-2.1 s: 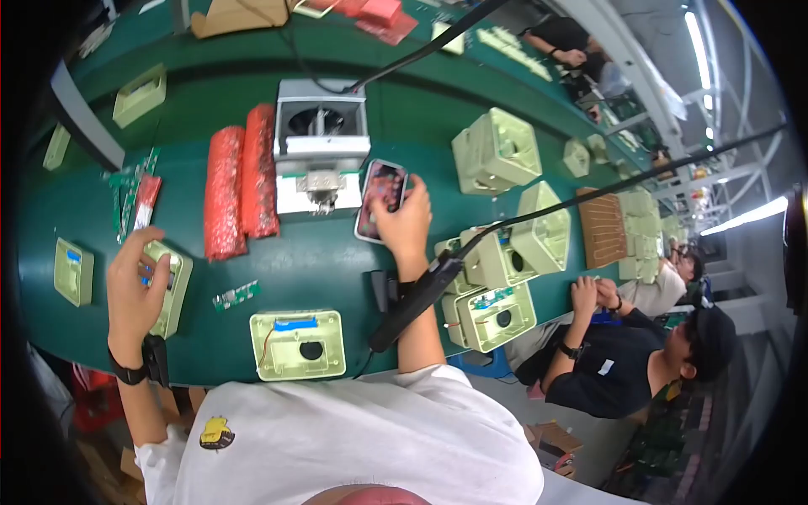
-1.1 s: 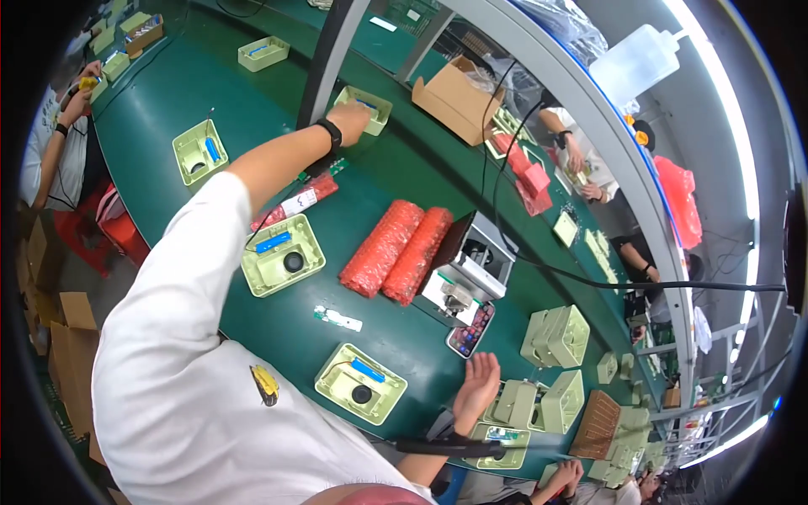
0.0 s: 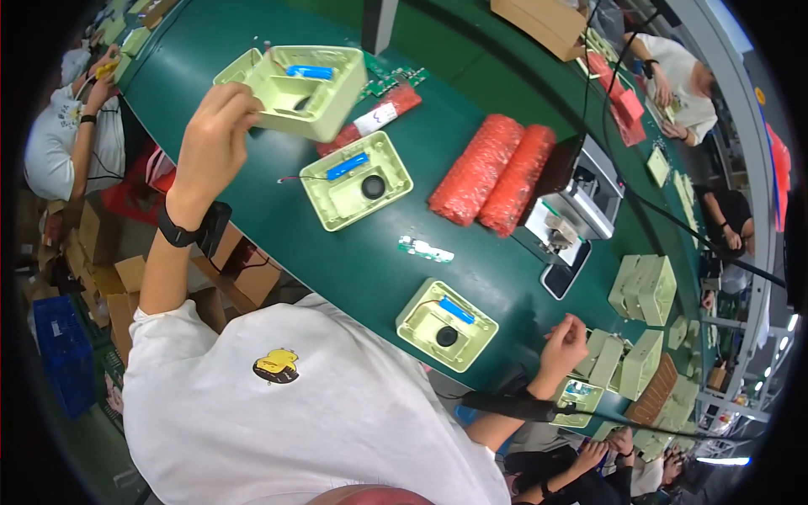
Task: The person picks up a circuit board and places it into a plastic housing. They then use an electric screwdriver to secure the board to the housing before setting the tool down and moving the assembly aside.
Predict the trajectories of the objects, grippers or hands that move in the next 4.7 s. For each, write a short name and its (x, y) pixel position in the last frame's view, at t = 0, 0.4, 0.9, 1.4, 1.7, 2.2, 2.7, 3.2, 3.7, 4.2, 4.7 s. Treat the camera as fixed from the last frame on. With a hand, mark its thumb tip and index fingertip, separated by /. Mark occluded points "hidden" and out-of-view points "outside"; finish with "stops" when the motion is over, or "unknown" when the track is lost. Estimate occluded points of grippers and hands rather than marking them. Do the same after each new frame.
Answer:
light green plastic housing: (356, 181) (356, 181) (356, 181) (356, 181) (356, 181) (356, 181) (356, 181) (356, 181) (356, 181) (367, 244) (374, 244)
light green plastic housing: (303, 91) (170, 119) (191, 134) stops
small green circuit board: (425, 249) (425, 249) (425, 249) (434, 249) (426, 237) (450, 321) (451, 300) (452, 296) (462, 310) stops
small green circuit board: hidden hidden hidden hidden hidden hidden hidden hidden (347, 87) (347, 87) (365, 92)
red bubble-wrap packet with white label: (371, 120) (371, 120) (371, 120) (371, 120) (371, 120) (371, 120) (371, 120) (371, 120) (371, 120) (375, 133) (388, 181)
left hand: (249, 118)/(254, 112) (162, 157)/(159, 152) (179, 156)/(176, 147) (408, 253)/(417, 244) (397, 238)/(406, 232) (431, 313)/(446, 312) (415, 327)/(437, 300) (417, 325)/(441, 299) (368, 218)/(366, 154) (331, 217)/(337, 165) (355, 89)/(347, 76)
right hand: (570, 317)/(563, 317) (567, 343)/(558, 339) (578, 362)/(569, 357) (593, 442)/(590, 433) (474, 393)/(481, 391) (455, 329)/(459, 327) (459, 317)/(460, 316) (463, 315)/(462, 313) (465, 263)/(472, 247) (397, 140)/(381, 120) (389, 114)/(389, 100)

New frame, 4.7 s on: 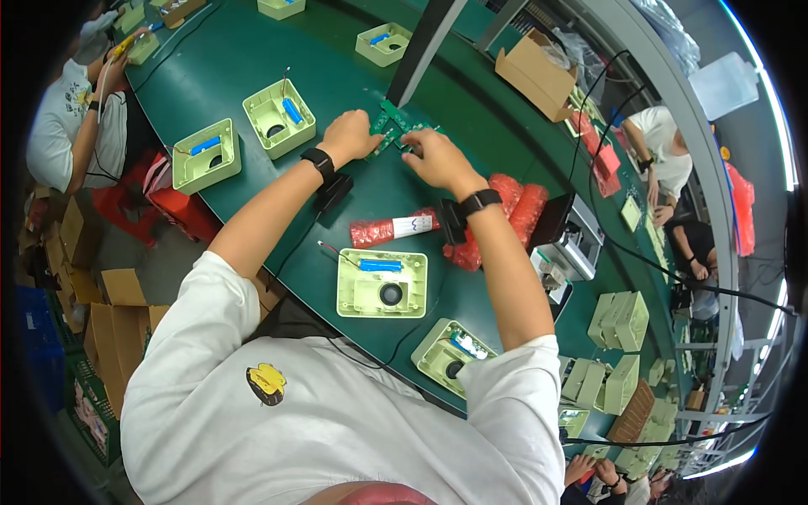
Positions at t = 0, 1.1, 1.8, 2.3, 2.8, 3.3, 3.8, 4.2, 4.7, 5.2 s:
light green plastic housing: (383, 44) (383, 44) (383, 44) (383, 44) (383, 44) (427, 65) (499, 172) (483, 355) (477, 359) (466, 351)
small green circuit board: (407, 141) (369, 263) (375, 261) (383, 263) stops
small green circuit board: hidden hidden hidden (418, 138) (440, 122) (487, 314) (488, 319) (525, 339) (471, 330) (466, 324)
small green circuit board: (380, 140) (365, 149) stops
left hand: (370, 135)/(362, 122) (343, 304)/(345, 290) (335, 305)/(356, 273) (345, 293)/(362, 257) (393, 117)/(400, 97) (422, 78)/(420, 78) (450, 162)/(458, 153) (425, 377)/(443, 374) (424, 371)/(465, 316) (418, 370)/(460, 328)
right hand: (402, 164)/(402, 150) (396, 274)/(400, 272) (399, 270)/(405, 268) (426, 145)/(420, 131) (442, 139)/(440, 130) (493, 325)/(496, 312) (488, 335)/(492, 332) (530, 358)/(533, 357) (476, 344)/(478, 341) (477, 341)/(479, 339)

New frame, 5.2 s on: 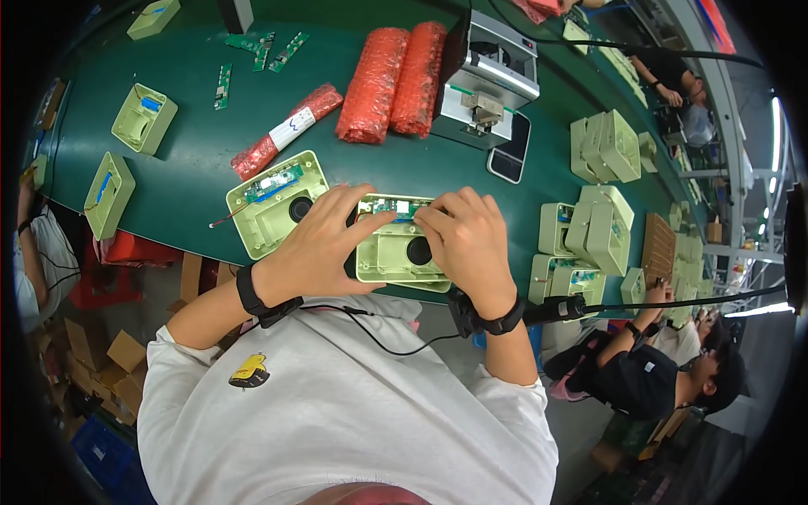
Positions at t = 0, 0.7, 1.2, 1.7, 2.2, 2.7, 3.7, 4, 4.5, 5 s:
light green plastic housing: (423, 287) (423, 287) (423, 287) (445, 231) (456, 207) (459, 206) (465, 216) (465, 214) (459, 215) (501, 237)
light green plastic housing: (401, 240) (293, 198) (268, 205) stops
small green circuit board: (415, 227) (415, 227) (415, 227) (415, 227) (415, 227) (415, 227) (466, 196) (467, 193) (457, 192) (458, 194)
small green circuit board: (395, 207) (277, 169) (258, 179) stops
black electric screwdriver: (554, 309) (544, 316) (619, 297) (583, 108) (575, 91) (582, 142) (600, 131) (577, 119) (545, 174) (540, 176)
left hand: (372, 280)/(393, 214) (273, 254)/(255, 186) (315, 292)/(294, 197) (411, 261)/(432, 208) (431, 243)/(441, 191) (430, 241)/(440, 189) (449, 254)/(435, 162) (449, 253)/(430, 158) (450, 252)/(432, 159) (435, 261)/(441, 177)
right hand: (425, 222)/(425, 218) (582, 301)/(611, 321) (638, 274)/(651, 273) (552, 65)/(578, 66) (539, 68)/(548, 70) (553, 113)/(560, 110) (579, 97)/(583, 98) (551, 90)/(558, 95) (499, 154)/(513, 152) (495, 157)/(507, 155)

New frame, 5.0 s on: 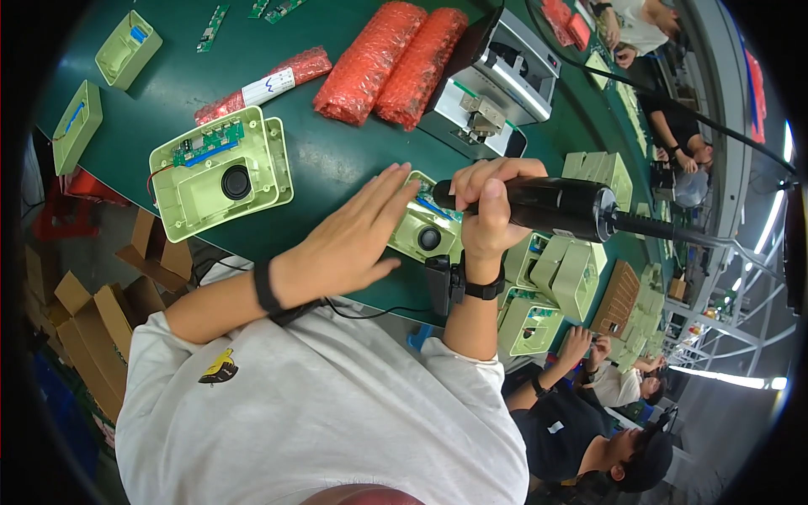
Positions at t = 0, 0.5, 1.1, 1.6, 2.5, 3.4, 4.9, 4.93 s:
light green plastic housing: (215, 173) (273, 175) (427, 215) (430, 219) (432, 218) (430, 217) (447, 222) (447, 222)
small green circuit board: (208, 141) (272, 141) (441, 186) (446, 192) (442, 188) (436, 186) (455, 195) (454, 195)
black electric screwdriver: (528, 205) (585, 143) (614, 251) (589, 233) (619, 153) (602, 231) (619, 218) (616, 219)
left hand: (390, 264)/(417, 177) (238, 215)/(259, 119) (377, 242)/(431, 188) (380, 245)/(427, 190) (380, 245)/(427, 175) (380, 246)/(422, 181) (403, 260)/(431, 146) (404, 261)/(432, 146)
right hand: (485, 173)/(499, 173) (557, 96)/(572, 106) (596, 228)/(599, 218) (566, 208)/(567, 200) (609, 111)/(612, 110) (587, 202)/(591, 198) (613, 179)/(613, 171) (604, 184)/(603, 174)

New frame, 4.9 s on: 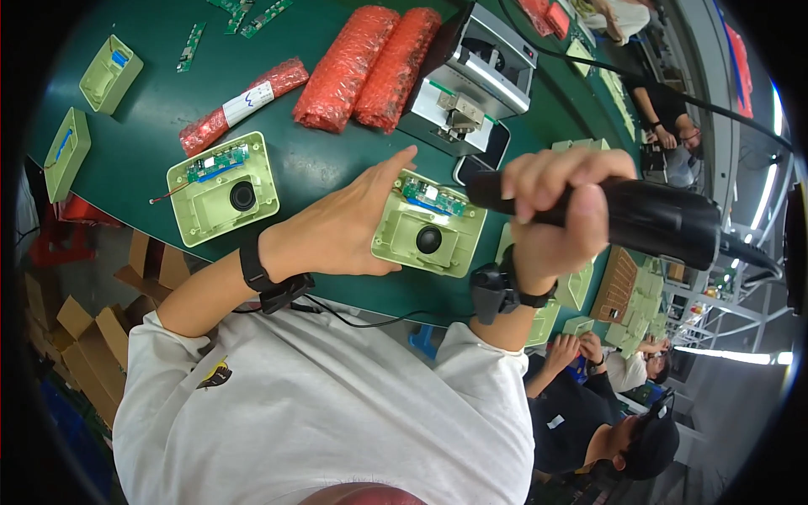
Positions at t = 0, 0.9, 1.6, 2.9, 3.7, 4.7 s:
light green plastic housing: (223, 188) (223, 188) (340, 207) (377, 229) (447, 232) (435, 232)
small green circuit board: (217, 162) (217, 162) (355, 168) (396, 193) (473, 217) (452, 200)
black electric screwdriver: (596, 208) (596, 193) (637, 304) (640, 236) (663, 196) (591, 116)
left hand: (393, 264)/(411, 149) (296, 235)/(303, 117) (297, 237)/(354, 141) (327, 250)/(393, 160) (404, 256)/(467, 200) (393, 266)/(436, 162)
right hand: (580, 174)/(581, 164) (589, 153)/(583, 147) (684, 350)/(675, 269) (684, 236)/(661, 195) (666, 152)/(661, 148) (569, 79)/(567, 84)

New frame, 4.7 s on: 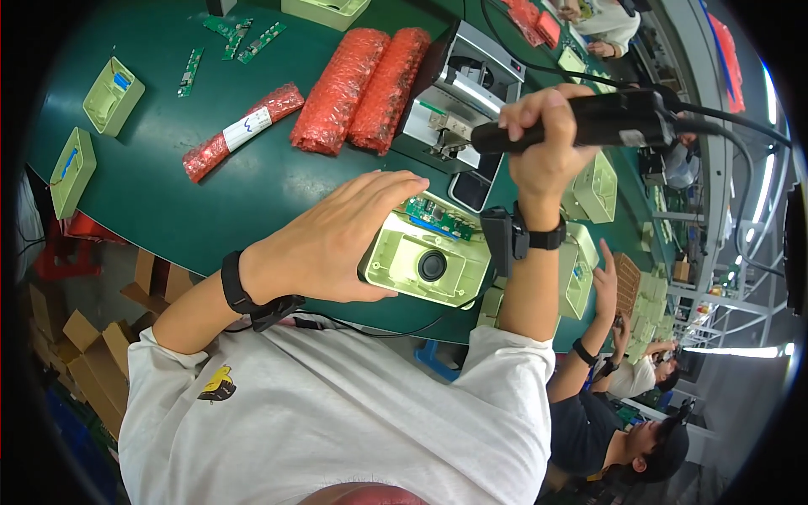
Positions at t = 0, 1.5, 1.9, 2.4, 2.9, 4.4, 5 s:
light green plastic housing: (427, 249) (429, 251) (434, 253) (439, 255) (489, 272) (581, 258) (581, 258)
light green plastic housing: (326, 10) (326, 10) (326, 10) (326, 10) (326, 10) (406, 20) (293, 160)
small green circuit board: (441, 217) (432, 218) (442, 222) (451, 226) (498, 247) (587, 243) (587, 243)
black electric screwdriver: (574, 125) (596, 226) (586, 221) (635, 323) (519, 382) (518, 254) (533, 260)
right hand: (550, 90)/(550, 95) (587, 223)/(584, 194) (551, 209)/(555, 187) (665, 335)/(650, 303) (524, 356)/(523, 364) (504, 241)/(517, 245) (381, 276)/(442, 220)

